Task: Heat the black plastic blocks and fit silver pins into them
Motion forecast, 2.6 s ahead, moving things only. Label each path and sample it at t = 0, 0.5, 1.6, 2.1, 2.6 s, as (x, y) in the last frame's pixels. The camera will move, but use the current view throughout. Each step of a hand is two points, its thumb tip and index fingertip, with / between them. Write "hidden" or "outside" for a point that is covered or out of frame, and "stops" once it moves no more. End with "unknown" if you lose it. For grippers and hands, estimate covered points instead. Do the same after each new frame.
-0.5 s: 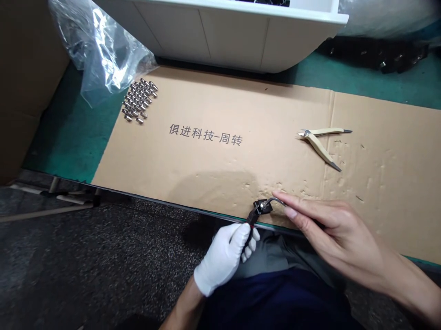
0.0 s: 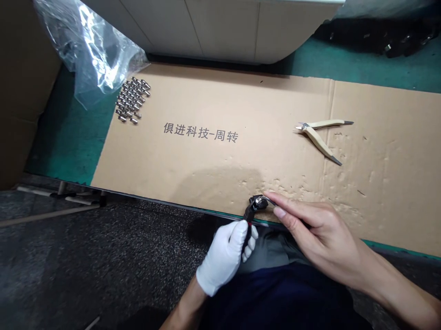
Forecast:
L-shaped metal hex key: (281, 208) (284, 207) (272, 210) (286, 211) (294, 206)
right hand: (282, 214)/(264, 193) (287, 217)/(270, 192) (271, 223)/(267, 195) (288, 224)/(278, 197) (295, 212)/(280, 192)

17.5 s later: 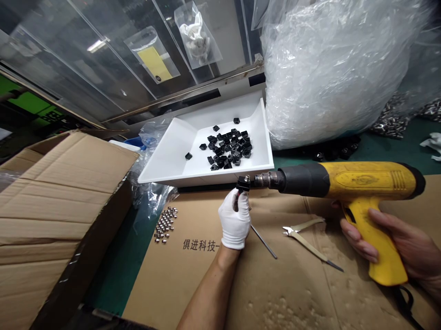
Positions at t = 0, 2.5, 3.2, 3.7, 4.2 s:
left hand: (243, 194)/(245, 192) (245, 195)/(245, 192) (242, 196)/(238, 190) (242, 197)/(238, 190) (238, 197)/(233, 190)

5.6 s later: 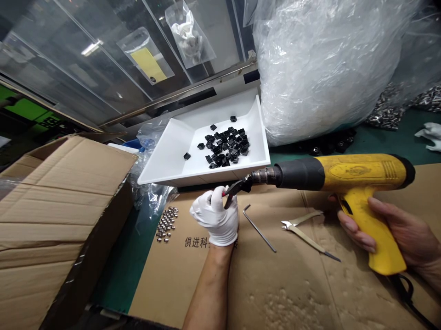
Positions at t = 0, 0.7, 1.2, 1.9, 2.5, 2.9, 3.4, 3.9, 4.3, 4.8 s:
red and black handled pliers: (230, 192) (231, 193) (231, 194) (228, 192) (240, 232) (240, 241) (240, 239) stops
black plastic block with silver pin: (245, 184) (247, 185) (248, 185) (241, 184) (235, 209) (236, 217) (237, 215) (241, 217) stops
yellow and black heat gun: (346, 175) (346, 175) (346, 175) (346, 175) (355, 183) (348, 185) stops
left hand: (225, 193)/(222, 188) (226, 193)/(224, 188) (227, 193)/(224, 188) (227, 193)/(221, 184) (241, 240)/(255, 242) (238, 249)/(251, 258) (238, 249)/(250, 261) (239, 249)/(255, 261) stops
right hand: (365, 204)/(340, 205) (367, 203)/(338, 204) (366, 204)/(338, 203) (367, 203)/(338, 203) (378, 218)/(352, 221) (374, 222)/(350, 223) (373, 222)/(343, 221) (376, 220)/(346, 223) (375, 220)/(344, 224) (376, 220)/(342, 222)

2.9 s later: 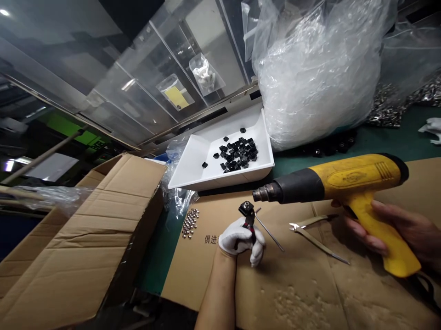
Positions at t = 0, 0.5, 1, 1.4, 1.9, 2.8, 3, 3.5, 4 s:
left hand: (249, 234)/(260, 243) (249, 235)/(260, 246) (250, 235)/(264, 246) (251, 235)/(265, 244) (252, 235)/(266, 245) (252, 236)/(267, 245) (252, 236)/(267, 245) (251, 238)/(263, 250) (247, 239)/(258, 254)
right hand: (368, 209)/(348, 213) (366, 209)/(342, 212) (369, 208)/(344, 213) (367, 207)/(343, 213) (370, 208)/(342, 212) (374, 204)/(343, 210) (373, 204)/(343, 211) (369, 206)/(341, 210) (365, 204)/(336, 210)

